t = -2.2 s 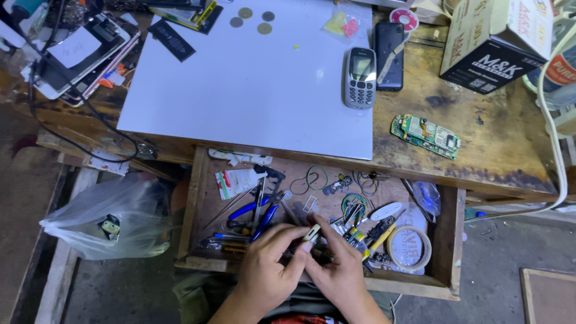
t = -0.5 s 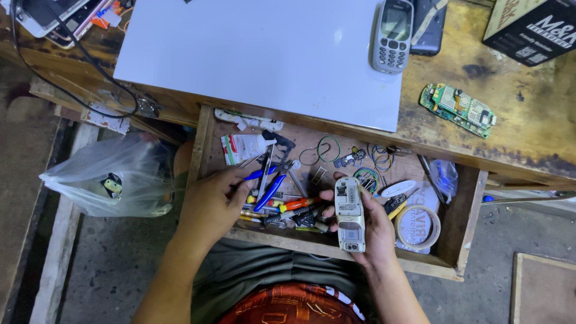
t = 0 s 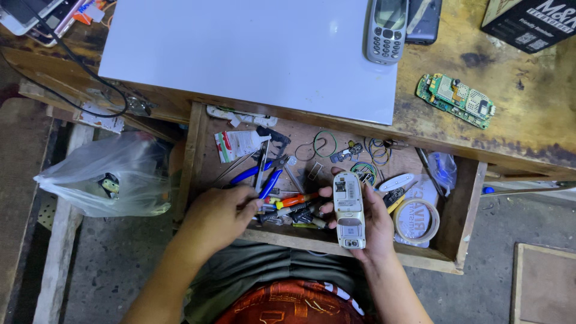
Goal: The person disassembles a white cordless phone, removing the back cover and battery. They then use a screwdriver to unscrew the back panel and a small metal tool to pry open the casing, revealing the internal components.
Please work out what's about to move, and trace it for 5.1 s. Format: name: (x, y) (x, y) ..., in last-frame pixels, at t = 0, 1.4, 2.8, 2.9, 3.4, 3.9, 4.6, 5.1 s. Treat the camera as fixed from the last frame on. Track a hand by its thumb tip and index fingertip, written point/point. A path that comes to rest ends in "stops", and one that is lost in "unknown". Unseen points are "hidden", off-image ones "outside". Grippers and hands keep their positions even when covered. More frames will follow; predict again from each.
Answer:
white phone casing: (348, 211) (336, 209) (338, 203) (337, 202) (337, 205) (331, 199) stops
thin metal pry tool: hidden hidden (272, 215) (271, 211) (253, 184) (283, 181) (288, 190) (303, 230)
left hand: (261, 203)/(256, 196) (271, 207)/(269, 209) (278, 227)/(280, 212) (275, 221)/(277, 207) (240, 193)/(243, 190) (312, 188)/(313, 183) (315, 191)/(311, 184) (322, 207)/(319, 200)
right hand: (371, 186)/(338, 172) (341, 196)/(342, 181) (326, 197)/(336, 182) (325, 197)/(336, 183) (317, 205)/(328, 186) (312, 201)/(320, 184) (312, 202)/(320, 182) (312, 204)/(320, 187)

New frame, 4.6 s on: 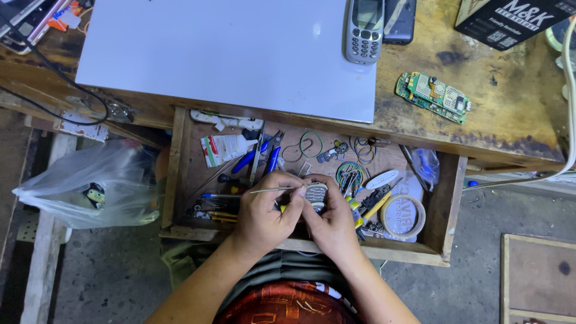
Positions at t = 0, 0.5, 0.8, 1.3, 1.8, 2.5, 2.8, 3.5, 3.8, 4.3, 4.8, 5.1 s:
white phone casing: (315, 195) (319, 197) (319, 200) (315, 208) (308, 212) (313, 216) (311, 215) (314, 212) stops
thin metal pry tool: (275, 189) (291, 227) (274, 192) (273, 183) (265, 191) (282, 207) (268, 216) (286, 256) (278, 228) (282, 249) (272, 209) (276, 218)
left hand: (301, 188)/(297, 181) (309, 204)/(306, 197) (304, 194)/(302, 190) (303, 199)/(299, 199) (296, 206)/(291, 201) (303, 218)/(303, 214) (300, 218)/(295, 215) (307, 223)/(301, 222) (301, 212)/(296, 207) (303, 219)/(297, 220) (302, 208)/(299, 205) (302, 208)/(297, 205)
right hand: (300, 200)/(307, 180) (300, 202)/(307, 185) (298, 201)/(308, 190) (297, 211)/(304, 198) (295, 217)/(310, 182) (306, 227)/(324, 214) (305, 224)/(324, 214) (308, 218)/(329, 208) (315, 216)/(326, 200) (322, 216)/(322, 201) (327, 209)/(322, 198) (330, 207)/(324, 196)

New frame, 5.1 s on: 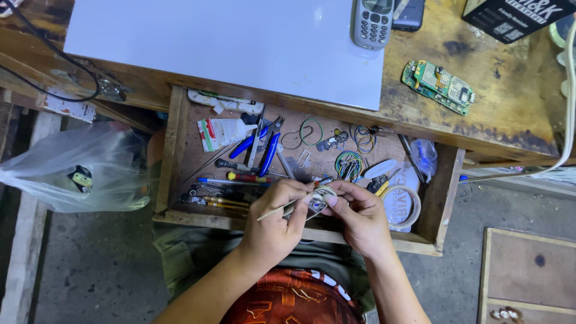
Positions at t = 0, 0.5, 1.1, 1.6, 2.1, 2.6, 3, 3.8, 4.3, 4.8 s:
white phone casing: (318, 200) (320, 199) (307, 194) (311, 193) (304, 196) (302, 202) (300, 198) (296, 194) stops
thin metal pry tool: (280, 208) (284, 217) (268, 198) (274, 199) (257, 197) (249, 212) (254, 211) (286, 233) (253, 182) (252, 181)
left hand: (307, 198)/(302, 195) (311, 200)/(307, 198) (298, 195)/(296, 195) (302, 199)/(301, 199) (289, 196)/(286, 195) (286, 205)/(279, 201) (286, 205)/(280, 201) (294, 209)/(292, 202) (284, 185)/(278, 187) (286, 188)/(279, 189)
right hand: (331, 198)/(326, 187) (332, 201)/(326, 186) (320, 197)/(318, 179) (315, 194)/(320, 183) (302, 203)/(317, 183) (296, 212)/(312, 191) (296, 213)/(310, 190) (295, 216)/(309, 184) stops

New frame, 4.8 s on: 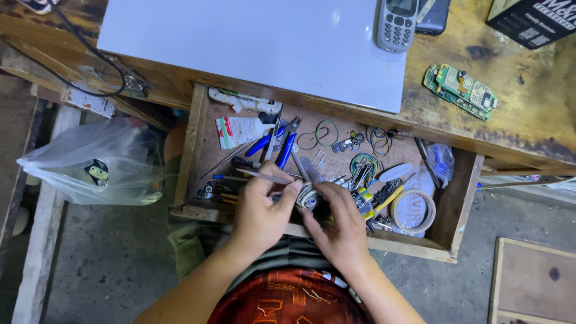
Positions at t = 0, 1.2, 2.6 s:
white phone casing: (307, 196) (351, 196) (350, 192)
thin metal pry tool: (265, 176) (244, 173) (145, 170)
left hand: (299, 185)/(291, 186) (264, 187)/(270, 200) (150, 181)/(155, 181)
right hand: (304, 213)/(318, 186) (366, 187)/(349, 165) (371, 181)/(355, 159)

